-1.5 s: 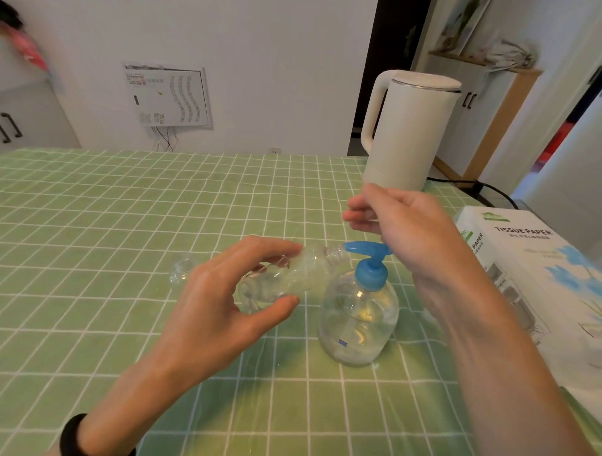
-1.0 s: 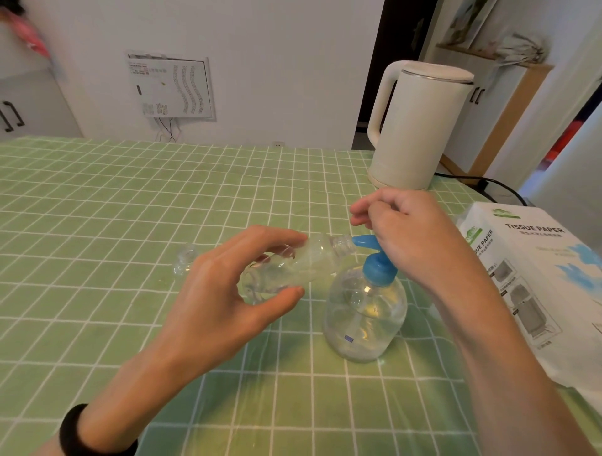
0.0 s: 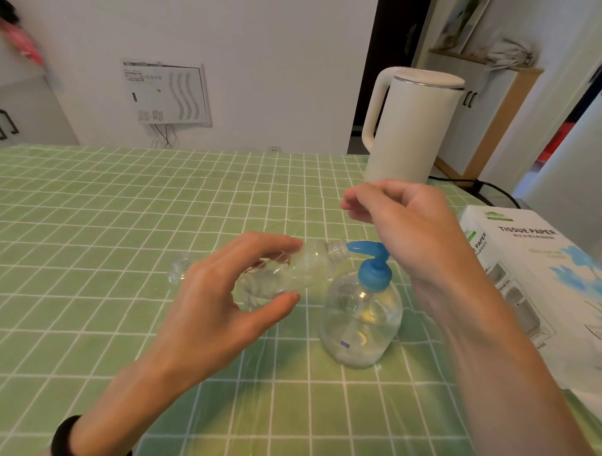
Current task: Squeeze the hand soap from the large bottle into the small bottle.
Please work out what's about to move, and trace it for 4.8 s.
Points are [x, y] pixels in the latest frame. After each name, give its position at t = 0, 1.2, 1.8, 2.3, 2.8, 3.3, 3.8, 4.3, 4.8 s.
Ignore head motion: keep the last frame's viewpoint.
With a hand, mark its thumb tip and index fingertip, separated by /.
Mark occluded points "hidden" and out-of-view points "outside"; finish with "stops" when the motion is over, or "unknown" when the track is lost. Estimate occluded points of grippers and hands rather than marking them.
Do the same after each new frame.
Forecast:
right hand: [358, 189]/[344, 204] [363, 236]/[322, 236] [360, 229]/[324, 229] [356, 232]/[321, 231] [357, 239]/[321, 236] [360, 238]/[323, 234] [360, 236]/[323, 230] [360, 230]/[323, 228] [345, 220]/[323, 232]

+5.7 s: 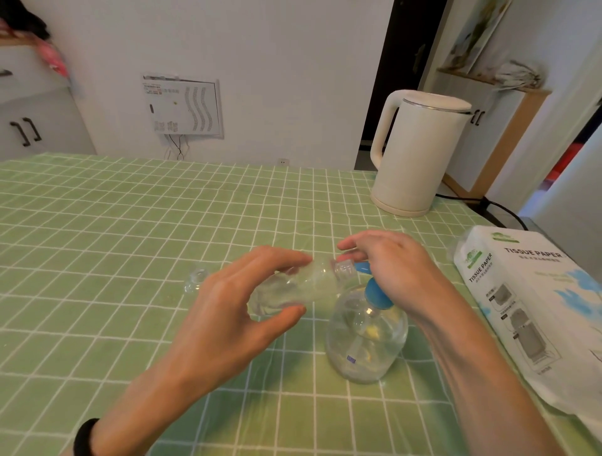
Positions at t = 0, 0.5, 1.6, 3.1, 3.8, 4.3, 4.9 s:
right hand: [360, 241]/[334, 246] [360, 252]/[331, 249] [360, 245]/[329, 248] [366, 255]/[326, 250] [364, 253]/[328, 249] [371, 248]/[334, 242] [369, 254]/[333, 249]

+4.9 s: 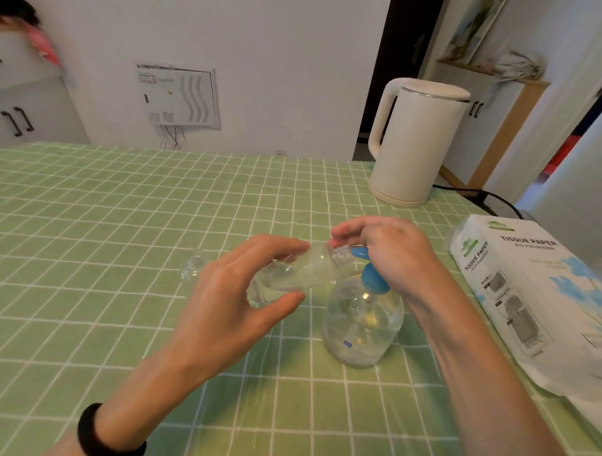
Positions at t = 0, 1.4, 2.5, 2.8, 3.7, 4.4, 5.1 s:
right hand: [367, 241]/[331, 235] [359, 246]/[324, 245] [366, 215]/[353, 222] [372, 232]/[360, 233] [362, 225]/[341, 244] [365, 226]/[352, 254] [363, 223]/[343, 235]

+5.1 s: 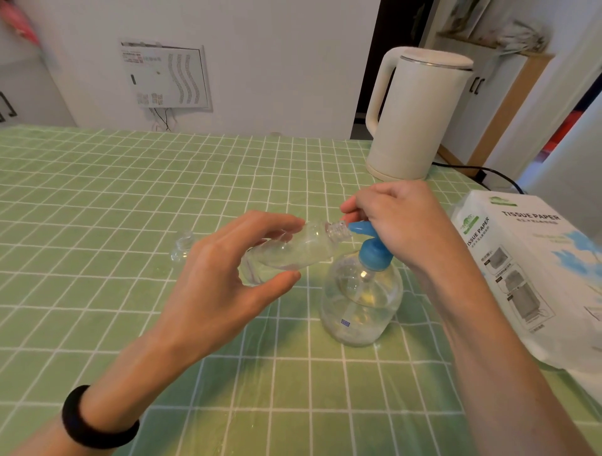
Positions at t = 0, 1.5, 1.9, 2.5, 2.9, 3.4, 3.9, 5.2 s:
right hand: [360, 199]/[339, 212] [348, 196]/[325, 212] [351, 203]/[329, 216] [376, 151]/[345, 178] [345, 194]/[333, 205] [350, 207]/[331, 211] [344, 213]/[328, 222] [343, 213]/[324, 213]

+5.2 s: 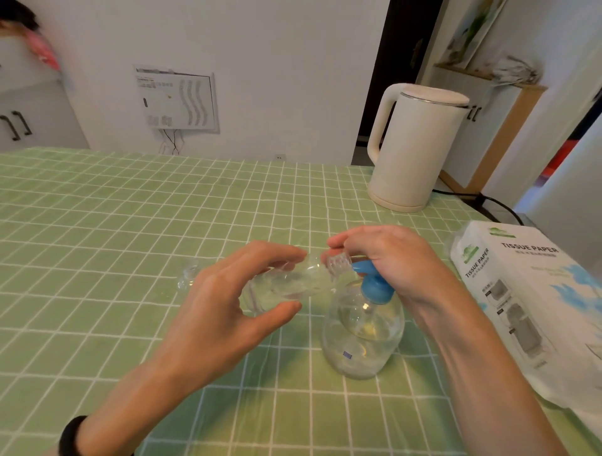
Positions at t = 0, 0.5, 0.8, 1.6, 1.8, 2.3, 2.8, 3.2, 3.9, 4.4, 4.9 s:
left hand: [299, 304]/[304, 252] [301, 308]/[307, 256] [304, 310]/[308, 257] [300, 310]/[306, 256] [302, 310]/[306, 256] [301, 312]/[308, 253] [304, 310]/[311, 250] [304, 304]/[307, 255] [303, 304]/[305, 263] stops
right hand: [346, 244]/[327, 244] [343, 244]/[326, 249] [345, 231]/[329, 240] [344, 241]/[327, 251] [352, 235]/[333, 245] [352, 240]/[331, 246] [351, 240]/[329, 245] [350, 244]/[324, 245] [368, 203]/[350, 224] [364, 227]/[347, 234] [350, 216]/[339, 226]

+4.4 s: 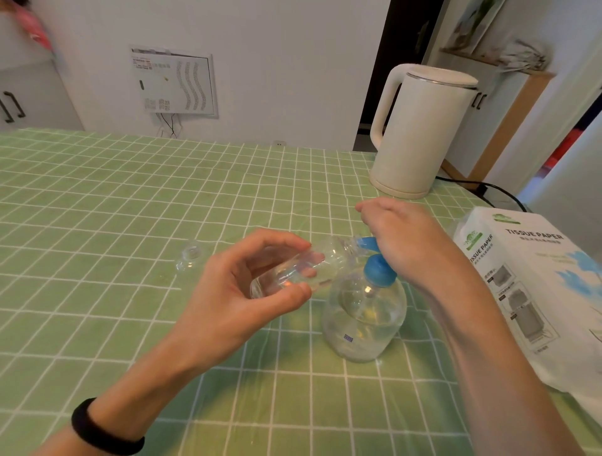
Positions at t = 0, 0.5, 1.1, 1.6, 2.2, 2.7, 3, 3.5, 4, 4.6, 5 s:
right hand: [368, 210]/[349, 217] [354, 197]/[342, 209] [398, 219]/[339, 258] [397, 231]/[344, 264] [396, 231]/[344, 264] [400, 230]/[343, 263] [405, 227]/[341, 262] [402, 226]/[342, 255] [404, 230]/[343, 261] [407, 230]/[342, 261] [399, 239]/[342, 267]

